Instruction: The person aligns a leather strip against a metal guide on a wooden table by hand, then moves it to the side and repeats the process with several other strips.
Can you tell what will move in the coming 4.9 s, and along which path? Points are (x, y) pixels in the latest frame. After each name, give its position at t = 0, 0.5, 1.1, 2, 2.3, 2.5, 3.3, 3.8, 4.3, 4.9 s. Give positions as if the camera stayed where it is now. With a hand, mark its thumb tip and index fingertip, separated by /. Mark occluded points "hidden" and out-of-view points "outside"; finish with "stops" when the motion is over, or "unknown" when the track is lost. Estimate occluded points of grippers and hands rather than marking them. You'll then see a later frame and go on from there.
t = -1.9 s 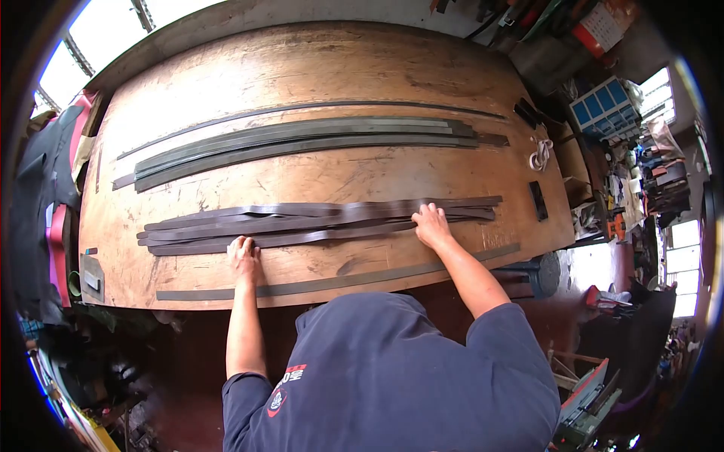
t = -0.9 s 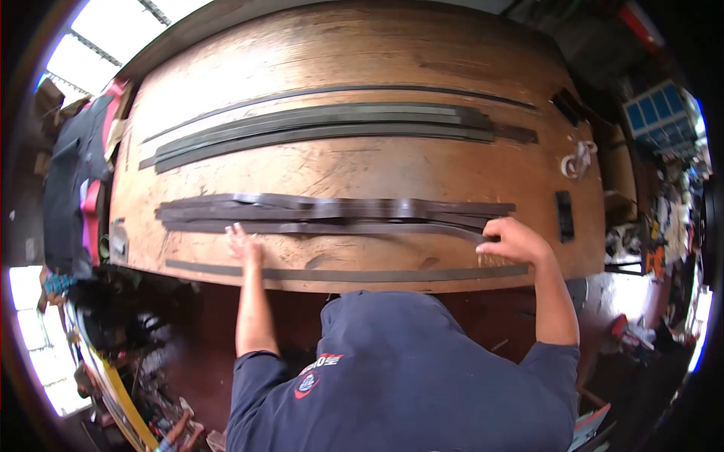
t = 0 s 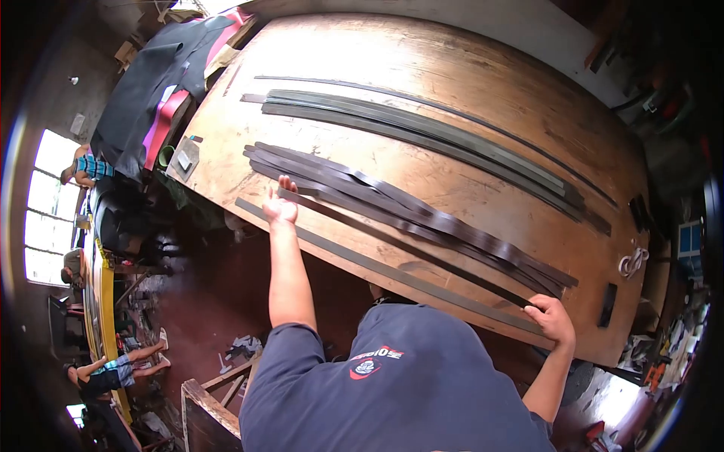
dark brown leather strip: (390, 240) (328, 219) (356, 231) (389, 244) (389, 244) (389, 244) (325, 219) (320, 213) (296, 226) (297, 226)
left hand: (267, 186)/(279, 178) (214, 158)/(213, 157) (258, 186)/(248, 181) (386, 270)/(359, 254) (383, 271)/(358, 255) (353, 260)/(329, 250) (247, 205)/(231, 203) (228, 194)/(214, 196) (229, 190)/(210, 204) (231, 191)/(211, 204)
right hand: (526, 312)/(527, 311) (521, 310)/(526, 315) (552, 306)/(559, 305) (505, 329)/(511, 319) (510, 331)/(516, 323) (510, 330)/(516, 321) (263, 202)/(258, 190) (254, 189)/(249, 182) (243, 201)/(242, 196) (243, 201)/(243, 197)

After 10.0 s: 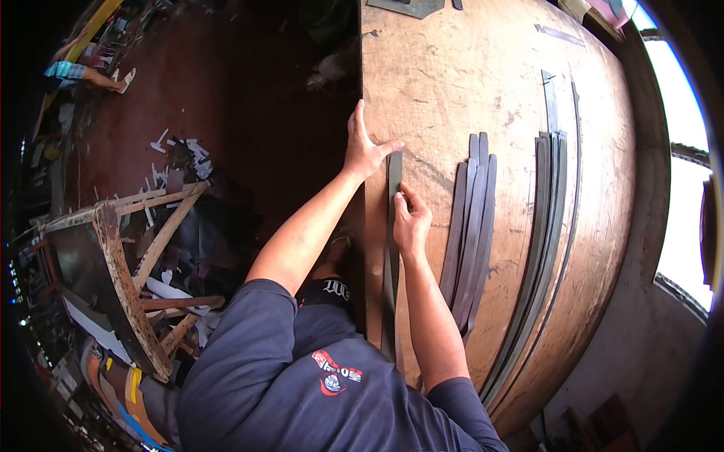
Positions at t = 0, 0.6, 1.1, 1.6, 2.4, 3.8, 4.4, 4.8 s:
dark brown leather strip: (390, 292) (390, 297) (391, 301) (392, 310) (392, 310) (393, 315) stops
right hand: (398, 194)/(401, 185) (397, 193)/(399, 187) (397, 192)/(399, 187) (394, 237)/(405, 220) (391, 235)/(396, 223) (392, 241)/(401, 226) (390, 272)/(397, 254) (393, 271)/(399, 255)

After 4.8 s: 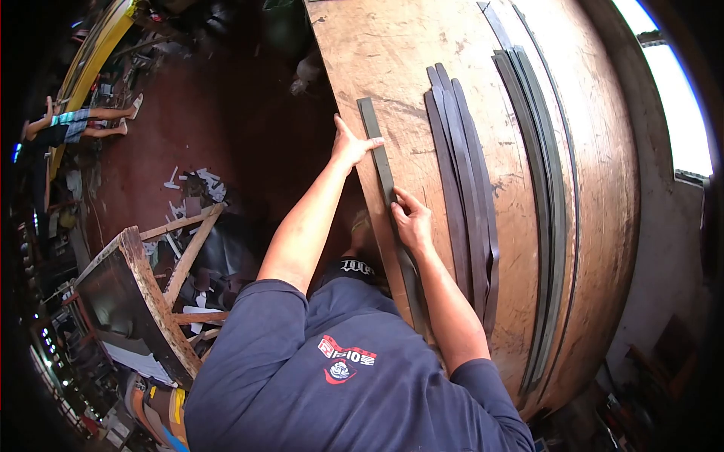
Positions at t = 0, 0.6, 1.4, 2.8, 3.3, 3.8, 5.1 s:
dark brown leather strip: (406, 258) (406, 258) (404, 258) (409, 273) (407, 267) stops
left hand: (384, 142)/(333, 117) (383, 143)/(333, 117) (382, 143)/(332, 117) (385, 152)/(372, 125) unknown
right hand: (393, 205)/(396, 189) (394, 203)/(396, 190) (393, 203)/(396, 189) (405, 256)/(410, 231) stops

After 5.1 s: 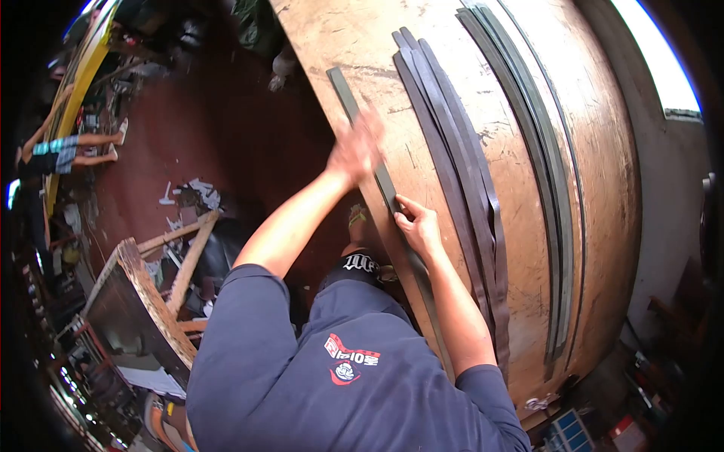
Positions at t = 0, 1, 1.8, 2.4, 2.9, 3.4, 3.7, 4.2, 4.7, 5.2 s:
dark brown leather strip: (402, 224) (409, 247) (404, 231) (404, 231) (404, 232) (406, 235) (408, 242) (411, 247) (409, 245) (408, 241)
left hand: (380, 156)/(380, 125) (385, 157)/(364, 134) unknown
right hand: (397, 214)/(400, 197) (414, 259)/(418, 231) (415, 256)/(414, 238) (415, 254)/(414, 238) (415, 254)/(414, 237) (416, 255)/(416, 239) (417, 255)/(418, 238) (416, 262)/(419, 240) (423, 291)/(424, 269) (423, 288)/(423, 269)

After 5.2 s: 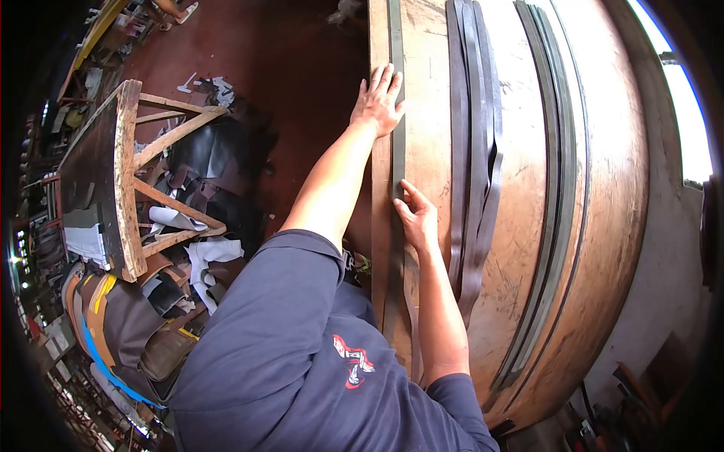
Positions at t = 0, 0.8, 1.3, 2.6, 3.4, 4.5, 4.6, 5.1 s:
dark brown leather strip: (398, 141) (398, 141) (400, 143) (399, 173) (398, 171) (399, 174) (399, 176) (400, 186)
right hand: (395, 202)/(402, 182) (394, 201)/(401, 183) (394, 201)/(402, 183) (395, 248)/(411, 219) (396, 252)/(401, 234) stops

